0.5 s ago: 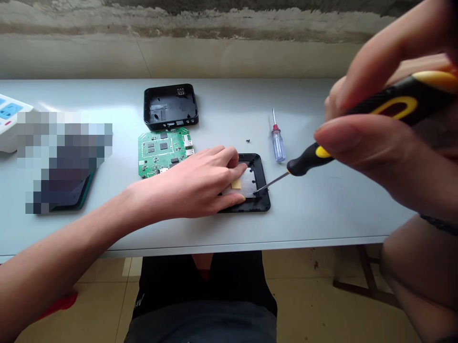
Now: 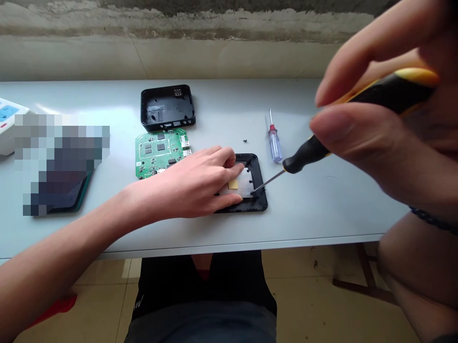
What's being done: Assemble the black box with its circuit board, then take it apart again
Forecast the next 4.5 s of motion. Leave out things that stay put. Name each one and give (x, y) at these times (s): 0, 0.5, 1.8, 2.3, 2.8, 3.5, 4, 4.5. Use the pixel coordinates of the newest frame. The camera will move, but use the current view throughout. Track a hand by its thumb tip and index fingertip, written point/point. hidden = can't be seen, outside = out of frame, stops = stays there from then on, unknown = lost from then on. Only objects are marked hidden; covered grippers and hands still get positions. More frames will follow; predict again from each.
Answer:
black and yellow screwdriver: (322, 141) (322, 141) (324, 143) hidden (324, 141) hidden (333, 141) hidden

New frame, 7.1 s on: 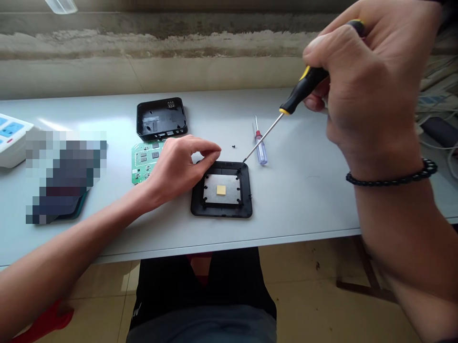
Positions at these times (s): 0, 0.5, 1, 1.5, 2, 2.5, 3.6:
black and yellow screwdriver: (301, 91) (306, 84) (303, 87) (272, 121) (251, 144) (247, 154) (248, 156)
left hand: (215, 153)/(222, 159) (224, 147)/(231, 150) (224, 181)/(221, 157) (215, 219)/(217, 160) (224, 224)/(210, 168) (223, 220)/(210, 170) (223, 219)/(210, 170)
right hand: (307, 57)/(328, 66) (321, 43)/(346, 52) (316, 49)/(337, 58) (275, 91)/(276, 100) (253, 114)/(257, 126) (247, 127)/(249, 133) (246, 139)/(255, 147)

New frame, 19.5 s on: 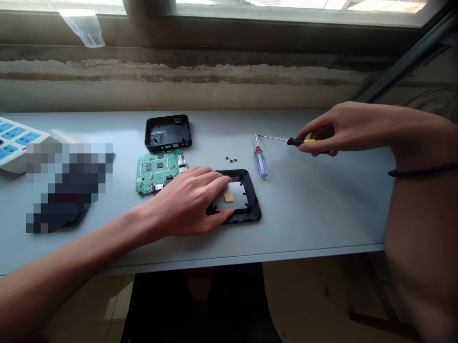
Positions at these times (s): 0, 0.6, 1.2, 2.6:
black and yellow screwdriver: (296, 142) (284, 162) (273, 163) (260, 153)
small clear-handled screwdriver with red collar: (260, 159) (260, 159) (260, 159) (239, 157)
left hand: (231, 206)/(228, 189) (230, 207)/(226, 191) (231, 209)/(218, 193) (231, 206)/(219, 188)
right hand: (300, 148)/(297, 147) (276, 162)/(297, 166) (259, 156)/(285, 166) (242, 165)/(251, 172)

